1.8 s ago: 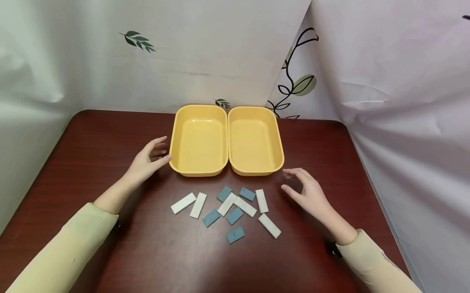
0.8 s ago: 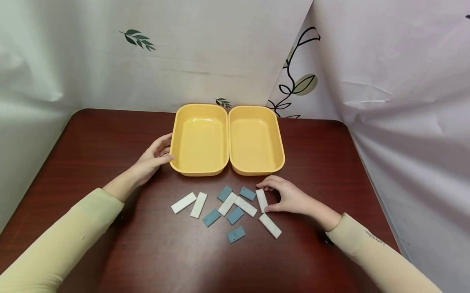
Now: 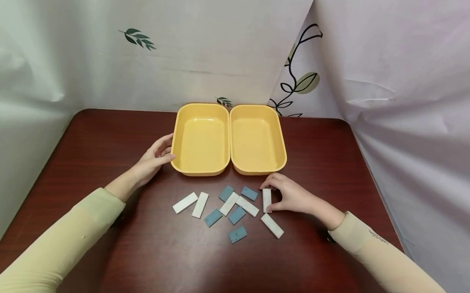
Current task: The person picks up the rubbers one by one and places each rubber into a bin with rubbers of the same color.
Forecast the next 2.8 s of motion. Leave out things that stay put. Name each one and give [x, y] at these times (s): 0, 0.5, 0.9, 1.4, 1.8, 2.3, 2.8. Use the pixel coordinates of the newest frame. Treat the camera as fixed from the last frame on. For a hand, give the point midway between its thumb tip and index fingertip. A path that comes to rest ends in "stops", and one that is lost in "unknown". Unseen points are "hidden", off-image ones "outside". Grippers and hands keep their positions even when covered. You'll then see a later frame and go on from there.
white rectangular eraser: [267, 200] [271, 201] [273, 203] [264, 180] [257, 158] [244, 136] [231, 118]
right hand: [261, 201] [267, 198] [272, 200] [267, 176] [261, 153] [248, 129] [233, 111]

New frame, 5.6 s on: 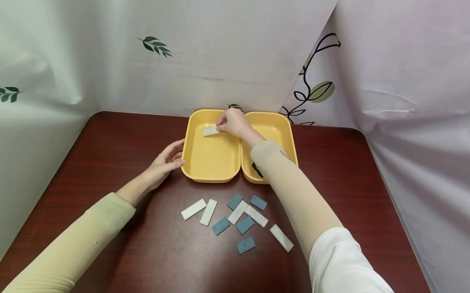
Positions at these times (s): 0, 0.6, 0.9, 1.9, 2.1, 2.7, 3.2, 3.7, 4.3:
right hand: [212, 127] [213, 130] [213, 129] [208, 136] [208, 137] [209, 135] [207, 132] stops

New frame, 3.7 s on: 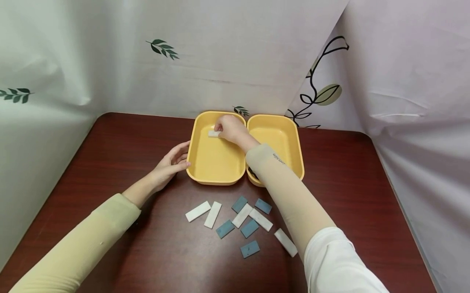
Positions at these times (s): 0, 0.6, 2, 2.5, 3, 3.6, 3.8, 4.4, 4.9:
right hand: [213, 133] [213, 132] [215, 123] [212, 149] [206, 176] [201, 203] [199, 210] [197, 214] [193, 213]

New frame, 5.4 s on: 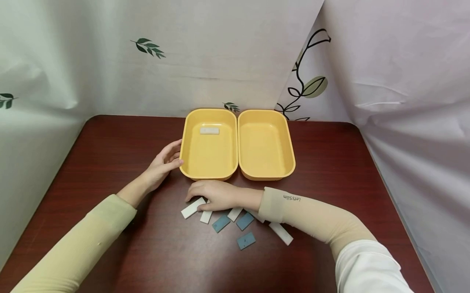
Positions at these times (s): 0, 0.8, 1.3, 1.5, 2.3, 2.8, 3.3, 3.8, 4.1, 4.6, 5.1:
white rectangular eraser: [193, 208] [193, 208] [194, 208] [194, 209] [188, 205] [192, 181] [199, 154] [201, 140] [204, 135] [206, 130] [209, 134]
right hand: [187, 208] [186, 211] [187, 210] [187, 211] [183, 206] [187, 180] [195, 154] [197, 138] [199, 133] [201, 128] [205, 131]

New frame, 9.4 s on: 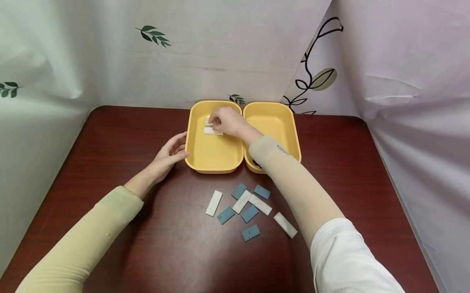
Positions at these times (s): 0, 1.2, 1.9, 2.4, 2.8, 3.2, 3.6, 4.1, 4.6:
right hand: [207, 125] [203, 148] [204, 187] [207, 200] [207, 203] [206, 204] stops

